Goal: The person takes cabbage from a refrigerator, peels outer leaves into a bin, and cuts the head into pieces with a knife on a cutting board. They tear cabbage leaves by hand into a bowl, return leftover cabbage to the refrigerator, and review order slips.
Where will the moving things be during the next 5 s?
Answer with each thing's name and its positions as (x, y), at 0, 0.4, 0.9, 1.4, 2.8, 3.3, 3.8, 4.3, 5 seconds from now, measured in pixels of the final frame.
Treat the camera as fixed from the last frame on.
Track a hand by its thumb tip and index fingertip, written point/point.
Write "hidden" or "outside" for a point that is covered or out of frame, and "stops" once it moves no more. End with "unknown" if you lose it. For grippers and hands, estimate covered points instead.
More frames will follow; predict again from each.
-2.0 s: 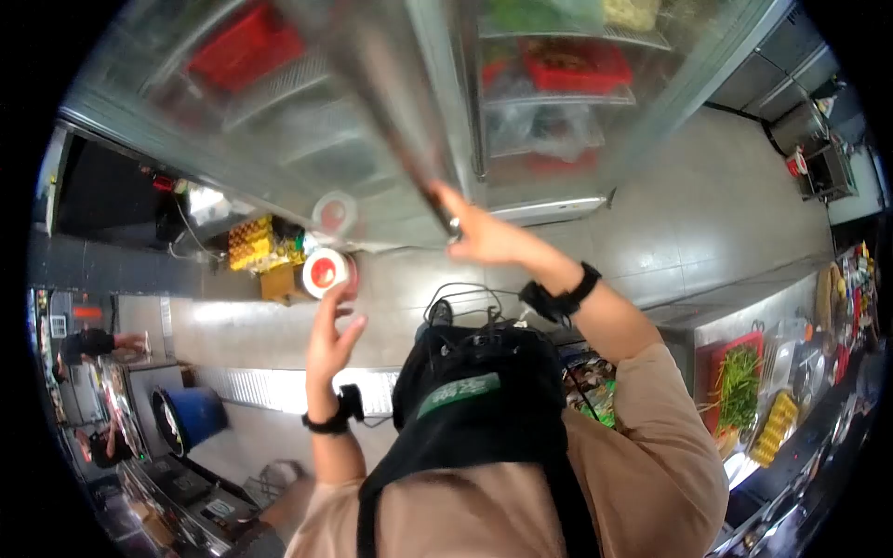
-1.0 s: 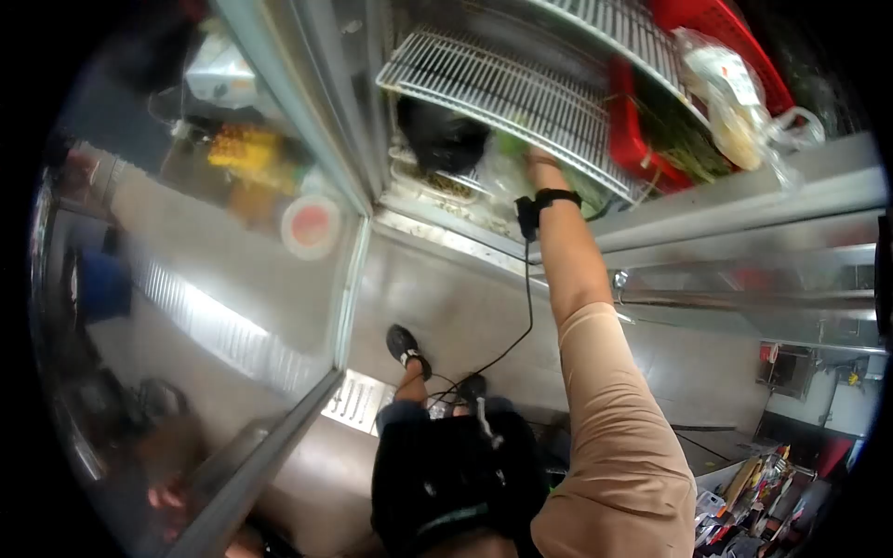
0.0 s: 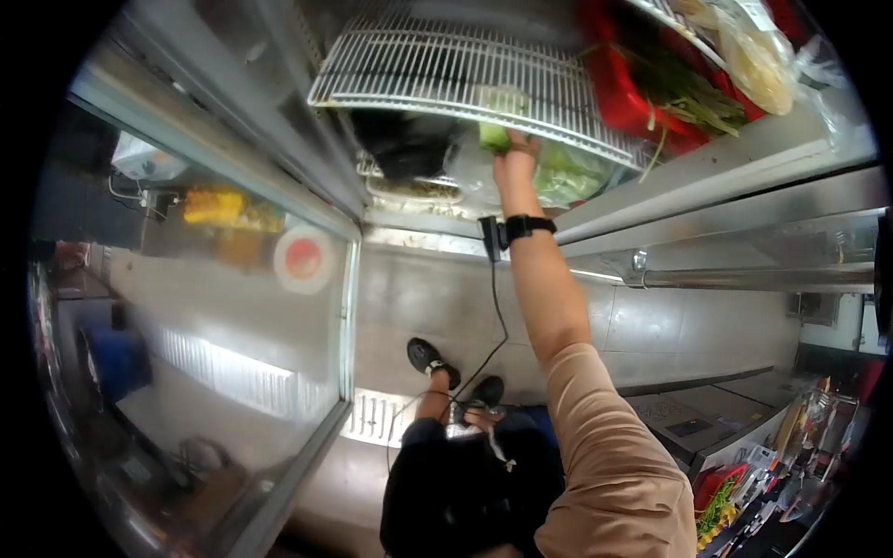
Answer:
glass refrigerator door: (209, 321) (189, 335) (171, 372) (165, 365) (196, 352) stops
small pale cut cabbage piece: (500, 120) (520, 210) (723, 435) (719, 470) (717, 456) (696, 444) (696, 436) (693, 444) (687, 444)
whole green cabbage: (565, 174) (565, 174) (565, 174) (565, 174) (565, 174) (565, 174) (565, 174) (548, 194) (545, 183)
clear plastic bag: (477, 167) (477, 167) (477, 167) (477, 167) (477, 167) (477, 167) (512, 178) stops
left hand: (216, 501)/(203, 487) (215, 540)/(199, 524) outside outside (579, 177)/(529, 147) (545, 152)/(536, 142) (513, 194)/(506, 179) (524, 166)/(516, 161) (526, 144)/(525, 154)
right hand: (507, 131)/(529, 129) (556, 216)/(527, 192) (756, 425)/(725, 398) (737, 488)/(740, 408) (742, 473)/(732, 424) (723, 457)/(704, 426) (726, 450)/(704, 417) (719, 463)/(697, 425) (715, 461)/(695, 421)

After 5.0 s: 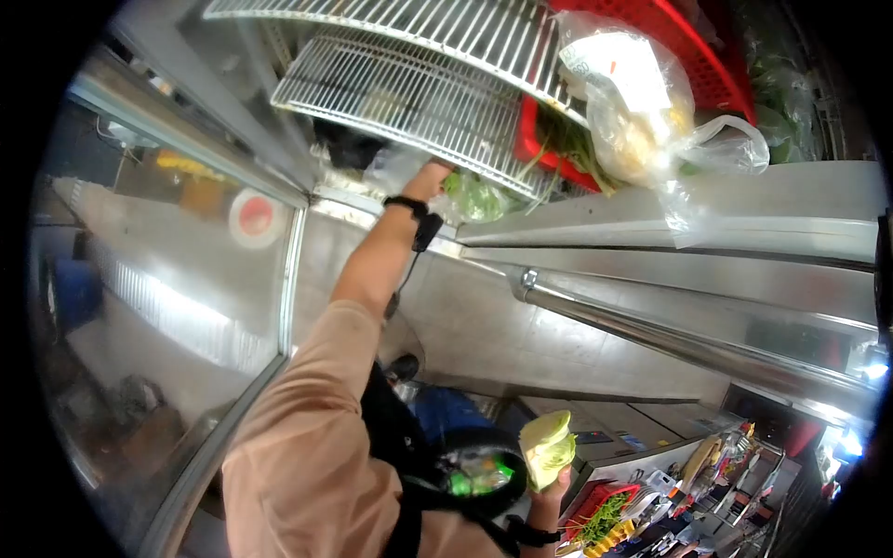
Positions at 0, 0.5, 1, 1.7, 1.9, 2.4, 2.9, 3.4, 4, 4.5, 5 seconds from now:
small pale cut cabbage piece: (547, 448) (496, 414) (432, 249) (448, 232) (434, 306) (427, 252) (480, 394) (516, 529) outside outside outside
whole green cabbage: (472, 193) (438, 186) (369, 206) (377, 206) (372, 200) (354, 245) (317, 377) outside outside outside hidden
clear plastic bag: (444, 184) (425, 183) (426, 185) (429, 179) (427, 185) (416, 176) (457, 246) (542, 368) (493, 519) (481, 488) (477, 490)
large dark green cabbage leaf: hidden hidden hidden hidden hidden hidden (412, 258) (490, 556) outside outside hidden
left hand: (462, 155)/(461, 163) (450, 163)/(419, 139) (373, 206)/(362, 155) (345, 203)/(337, 185) (337, 187)/(330, 172) (304, 227)/(304, 199) (257, 347)/(259, 291) outside/(322, 547) outside outside unknown
right hand: (568, 470)/(560, 431) (513, 428)/(517, 383) (424, 247)/(433, 216) (441, 239)/(475, 200) (430, 316)/(453, 261) (413, 228)/(437, 200) (481, 405)/(508, 373) (529, 540)/(558, 532) outside outside outside

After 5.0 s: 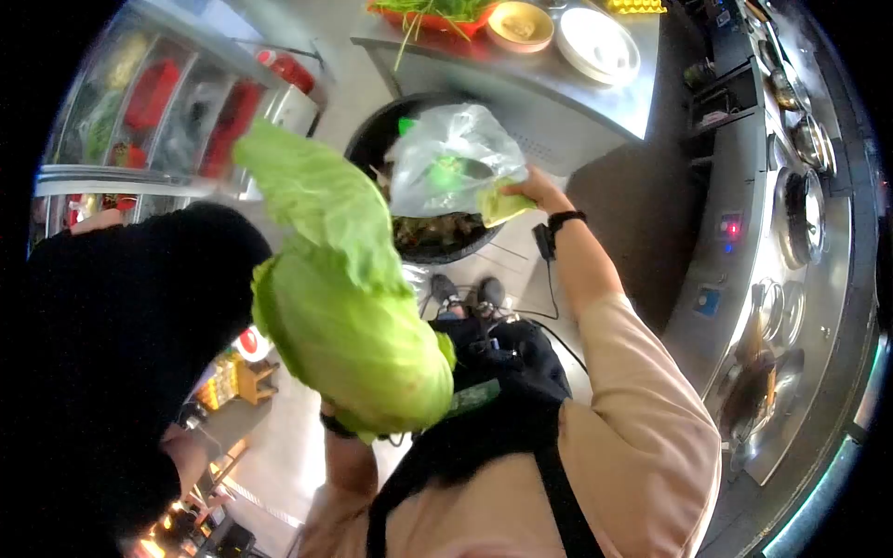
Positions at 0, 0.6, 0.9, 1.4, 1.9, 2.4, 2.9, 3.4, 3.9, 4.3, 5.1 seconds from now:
small pale cut cabbage piece: (504, 202) (613, 123) (631, 50) (608, 35) stops
whole green cabbage: hidden hidden hidden (521, 69) (439, 94) (363, 223) (411, 197) (471, 167) (469, 172) (503, 159) (352, 67)
clear plastic bag: (449, 160) (433, 193) stops
large dark green cabbage leaf: hidden hidden hidden (442, 14) (380, 14) (421, 182) (436, 176) (481, 157) (446, 61) (396, 64) hidden
right hand: (500, 191)/(516, 155) (633, 116)/(642, 86) (645, 40)/(659, 33) (623, 27)/(631, 16) (542, 76)/(489, 97) (413, 205)/(391, 179) (439, 186)/(413, 161) (501, 159)/(467, 138) (504, 152)/(468, 153) (534, 134)/(496, 127) (492, 62)/(406, 95)

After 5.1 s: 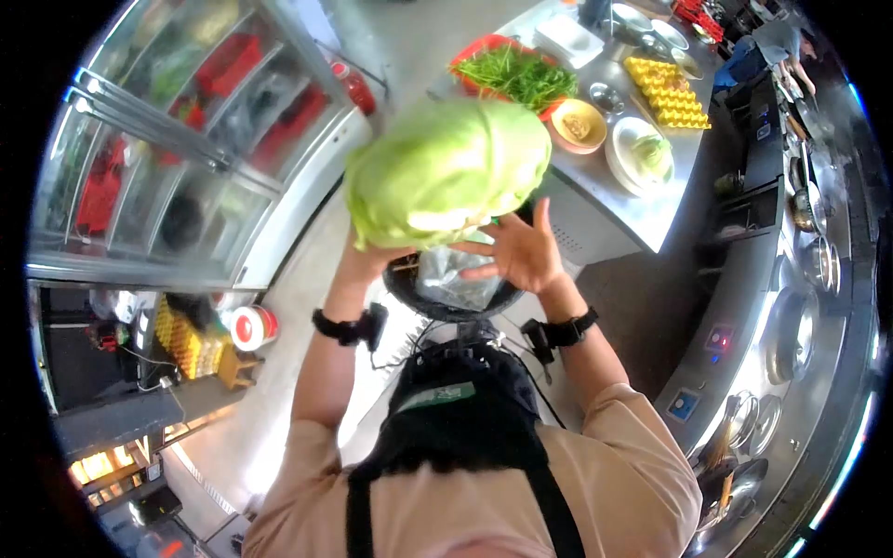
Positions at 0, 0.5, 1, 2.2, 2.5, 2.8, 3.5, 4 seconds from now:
whole green cabbage: (446, 170) (479, 238) (445, 257) (481, 273) (507, 217) (493, 198) (484, 206) (509, 259)
torn green cabbage leaf: hidden hidden hidden (435, 284) (442, 276) (479, 254) stops
broad light green cabbage leaf: hidden hidden hidden hidden hidden (452, 206) (400, 238) (395, 248)
left hand: (405, 249)/(396, 188) (388, 232)/(391, 199) (393, 277)/(390, 210) (456, 270)/(463, 263) (428, 253)/(431, 254) (412, 200)/(390, 190) (386, 231)/(387, 207) (377, 226)/(378, 216)
right hand: (551, 196)/(476, 197) (535, 233)/(505, 212) (515, 288)/(483, 224) (539, 290)/(518, 247) (571, 253)/(550, 221) (542, 220)/(535, 197) (543, 226)/(519, 207) (529, 274)/(504, 257)

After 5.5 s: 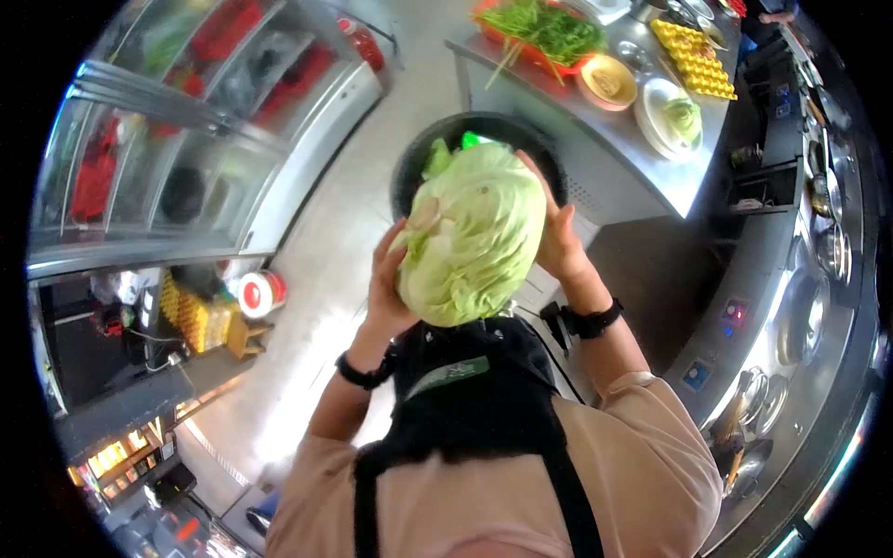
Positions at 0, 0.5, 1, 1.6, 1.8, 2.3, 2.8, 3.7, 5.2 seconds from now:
whole green cabbage: (472, 234) (259, 265) (238, 286) (292, 177) (302, 166) (295, 125) (271, 105) (311, 44) outside
broad light green cabbage leaf: hidden hidden (300, 285) (469, 212) (477, 219) (411, 178) (371, 174) hidden (432, 209)
left hand: (448, 293)/(409, 241) (248, 299)/(266, 271) (228, 305)/(238, 286) (261, 185)/(269, 181) (271, 170)/(279, 168) (264, 128)/(278, 123) (242, 108)/(260, 103) (293, 52)/(316, 43) outside
right hand: (583, 207)/(514, 157) (290, 329)/(265, 267) (250, 314)/(243, 293) (438, 213)/(452, 204) (464, 215)/(467, 216) (381, 142)/(381, 119) (294, 114)/(299, 84) (301, 53)/(323, 39) outside

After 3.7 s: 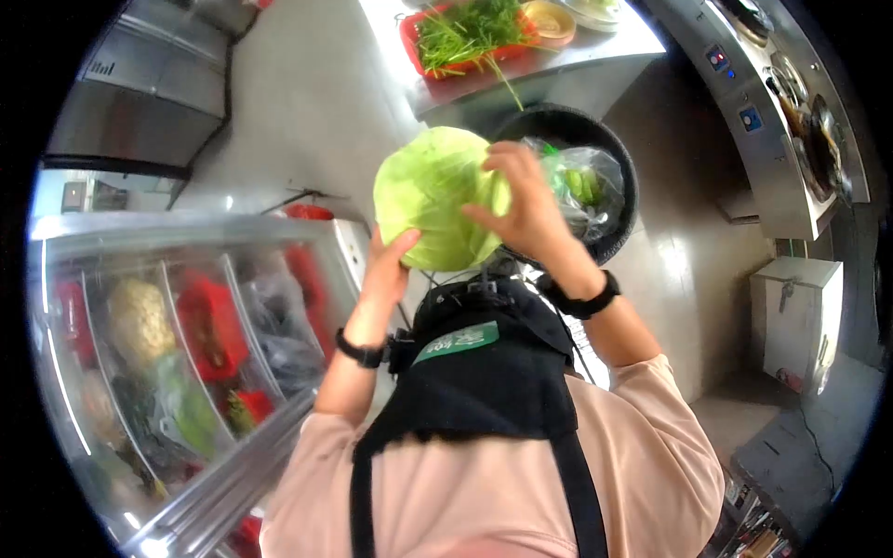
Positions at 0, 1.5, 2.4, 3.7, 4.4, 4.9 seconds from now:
whole green cabbage: (440, 198) (308, 40) (334, 36) (449, 70) (488, 121) (492, 103)
small cabbage leaf strip: hidden hidden hidden (491, 69) (550, 150) (548, 99)
left hand: (413, 232)/(407, 204) (278, 57)/(298, 46) (312, 36)/(340, 28) (426, 69)/(449, 60) (457, 95)/(485, 79) (465, 89)/(495, 75)
right hand: (469, 210)/(488, 170) (315, 59)/(320, 53) (329, 47)/(340, 43) (467, 80)/(497, 72) (558, 148)/(557, 136) (550, 87)/(556, 89)

